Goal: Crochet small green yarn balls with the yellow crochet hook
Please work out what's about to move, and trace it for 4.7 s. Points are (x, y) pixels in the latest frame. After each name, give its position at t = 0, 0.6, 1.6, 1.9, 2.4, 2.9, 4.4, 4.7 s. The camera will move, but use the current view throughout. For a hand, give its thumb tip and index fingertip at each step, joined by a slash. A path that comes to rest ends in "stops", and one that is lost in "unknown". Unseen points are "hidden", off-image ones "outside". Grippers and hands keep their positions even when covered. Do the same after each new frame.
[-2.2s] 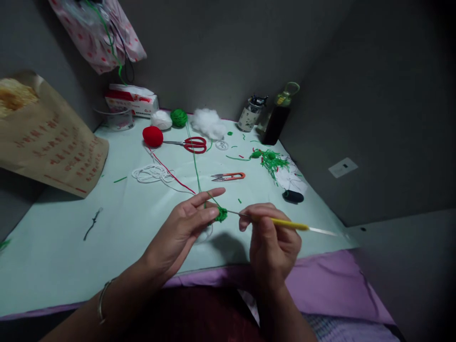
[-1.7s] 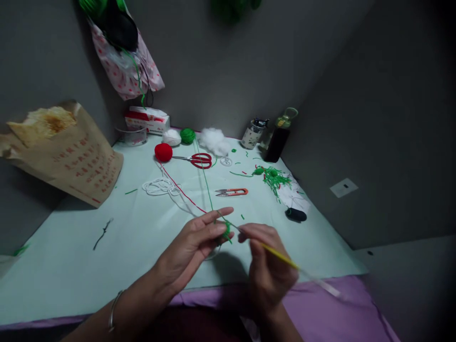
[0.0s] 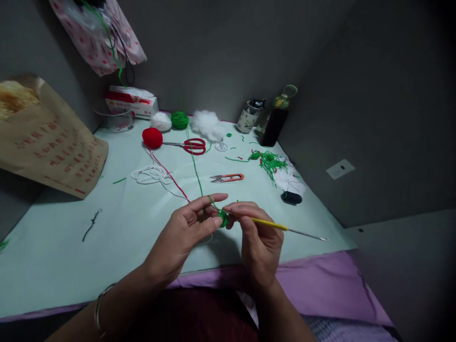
yellow crochet hook: (269, 224) (264, 221) (239, 263) (272, 217) (276, 214) (247, 196) (217, 175) (211, 188)
small green crochet piece: (224, 219) (223, 220) (223, 217) (223, 219) (214, 214) (212, 203) (199, 172) (200, 178)
left hand: (226, 215)/(227, 194) (229, 218)/(229, 197) (227, 216)/(224, 191) (225, 212)/(226, 191) (222, 211)/(226, 195) (216, 193)/(211, 197) (200, 164)/(200, 169) (203, 183)/(204, 174)
right hand: (243, 214)/(232, 212) (239, 213)/(229, 211) (227, 232)/(217, 222) (248, 210)/(238, 209) (251, 210)/(243, 210) (211, 209)/(213, 203) (205, 169)/(205, 176) (206, 174)/(204, 180)

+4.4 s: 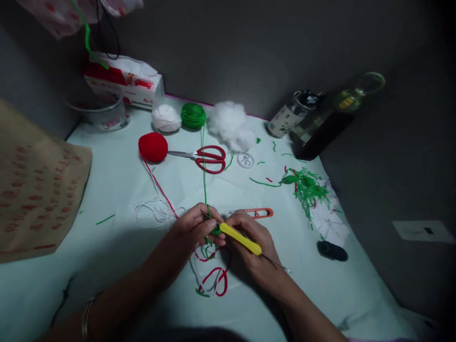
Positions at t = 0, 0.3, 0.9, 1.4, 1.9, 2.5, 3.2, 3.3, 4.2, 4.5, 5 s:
yellow crochet hook: (243, 240) (234, 269) (229, 263) (228, 284) (225, 289) (232, 258) stops
small green crochet piece: (216, 230) (217, 239) (222, 244) (220, 258) (218, 244) (225, 248) (218, 240) (218, 241) (222, 243) (220, 240) (220, 236)
left hand: (219, 219)/(217, 220) (220, 244)/(222, 228) (225, 243)/(221, 239) (226, 264)/(216, 252) (228, 240)/(221, 236) (228, 245)/(222, 238) (223, 237)/(215, 234) (223, 236)/(217, 231) (223, 238)/(217, 238) (223, 236)/(219, 237) (225, 234)/(223, 232)
right hand: (226, 228)/(225, 238) (227, 235)/(224, 248) (239, 222)/(240, 236) (227, 240)/(236, 258) (240, 223)/(243, 242) (239, 226)/(239, 240) (229, 243)/(215, 242) (229, 240)/(217, 239) (223, 234)/(221, 241) (226, 235)/(217, 238) (226, 235)/(223, 235)

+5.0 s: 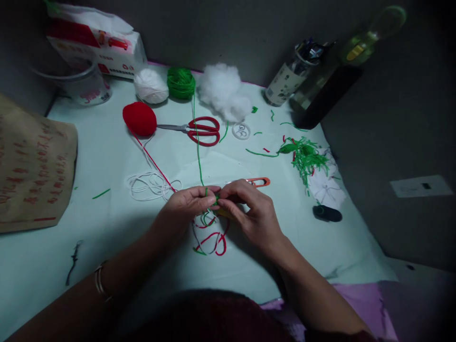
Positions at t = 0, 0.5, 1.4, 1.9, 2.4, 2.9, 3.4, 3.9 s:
left hand: (220, 197)/(219, 198) (218, 195)/(218, 195) (222, 204)/(213, 197) (218, 203)/(224, 202) (217, 201)/(209, 199) (219, 195)/(211, 198) (220, 200)/(221, 198) (219, 196)/(212, 200)
right hand: (221, 200)/(218, 200) (218, 203)/(217, 199) (220, 196)/(220, 198) (227, 193)/(225, 196) (217, 206)/(210, 203) (221, 194)/(219, 199) (226, 186)/(226, 189) (216, 207)/(210, 204)

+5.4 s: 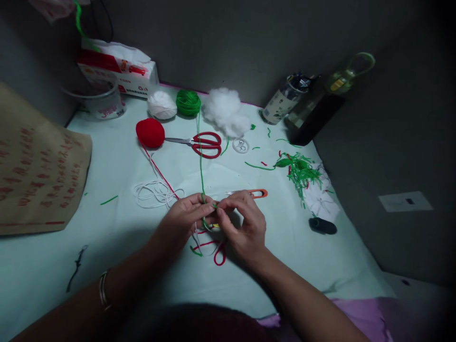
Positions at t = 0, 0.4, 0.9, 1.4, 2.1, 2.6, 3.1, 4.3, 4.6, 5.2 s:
small green crochet piece: (215, 206) (217, 208) (218, 211) (217, 212) (218, 206) (218, 208) (220, 215) (223, 212) (215, 215) (220, 214)
left hand: (223, 205)/(215, 207) (216, 208)/(214, 209) (215, 209)/(217, 214) (215, 207)/(215, 211) (220, 205)/(217, 209) (225, 206)/(214, 210) (228, 205)/(216, 209) (226, 210)/(226, 214) (221, 208)/(220, 208) (224, 211)/(218, 209)
right hand: (221, 207)/(218, 211) (218, 207)/(218, 211) (222, 209)/(219, 214) (222, 211)/(219, 214) (221, 210)/(217, 211) (219, 204)/(221, 209) (221, 205)/(221, 207) (229, 206)/(228, 212) (219, 219)/(215, 219) (222, 206)/(221, 211)

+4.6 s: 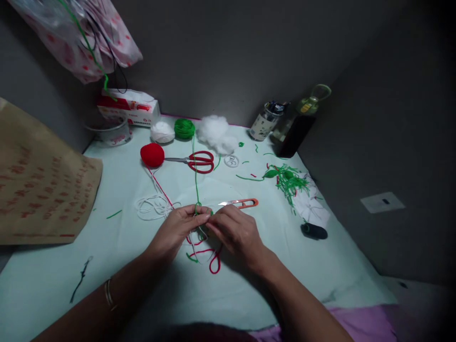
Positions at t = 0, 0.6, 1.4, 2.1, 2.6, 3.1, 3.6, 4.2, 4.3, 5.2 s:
small green crochet piece: (207, 221) (212, 221) (212, 223) (213, 222) (213, 224) (210, 219) stops
left hand: (212, 215)/(212, 215) (215, 217)/(210, 216) (213, 219)/(208, 218) (213, 220)/(211, 220) (209, 220)/(212, 221) (214, 214)/(213, 219) (212, 214)/(212, 216) (208, 213)/(205, 217) (209, 215)/(206, 219) (210, 218)/(202, 216)
right hand: (210, 224)/(207, 225) (213, 214)/(213, 219) (212, 213)/(215, 222) (212, 214)/(212, 219) (212, 216)/(214, 222) (213, 218)/(210, 218) (215, 216)/(209, 219) (212, 215)/(212, 208) (210, 218)/(208, 216) (208, 219)/(207, 215)

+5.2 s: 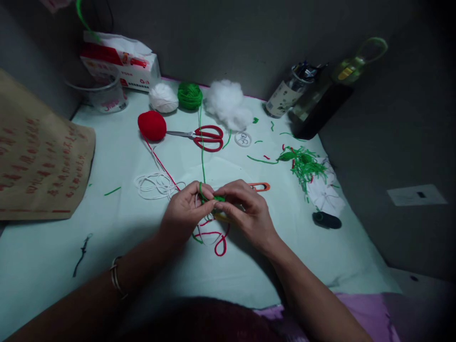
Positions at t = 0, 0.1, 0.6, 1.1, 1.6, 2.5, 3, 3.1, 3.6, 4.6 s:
small green crochet piece: (218, 199) (216, 199) (217, 198) (216, 198) (218, 198) (221, 204) (213, 201) (210, 199) stops
orange thread snips: (254, 187) (254, 187) (254, 187) (254, 187) (254, 187) (254, 187) (254, 187) (244, 190) (241, 192) (253, 172)
left hand: (219, 202)/(210, 199) (219, 202)/(210, 196) (218, 201)/(209, 191) (220, 201)/(210, 193) (220, 200)/(211, 193) (223, 203)/(213, 197) (217, 201)/(207, 198) (213, 194)/(205, 195) (213, 192)/(206, 192) (213, 193)/(211, 190)
right hand: (217, 203)/(216, 199) (223, 197)/(220, 201) (226, 194)/(223, 198) (222, 197)/(219, 194) (223, 197)/(223, 199) (228, 197)/(232, 198) (241, 189)/(237, 193) (252, 187)/(243, 179) (248, 186)/(240, 189) (301, 166)/(249, 161)

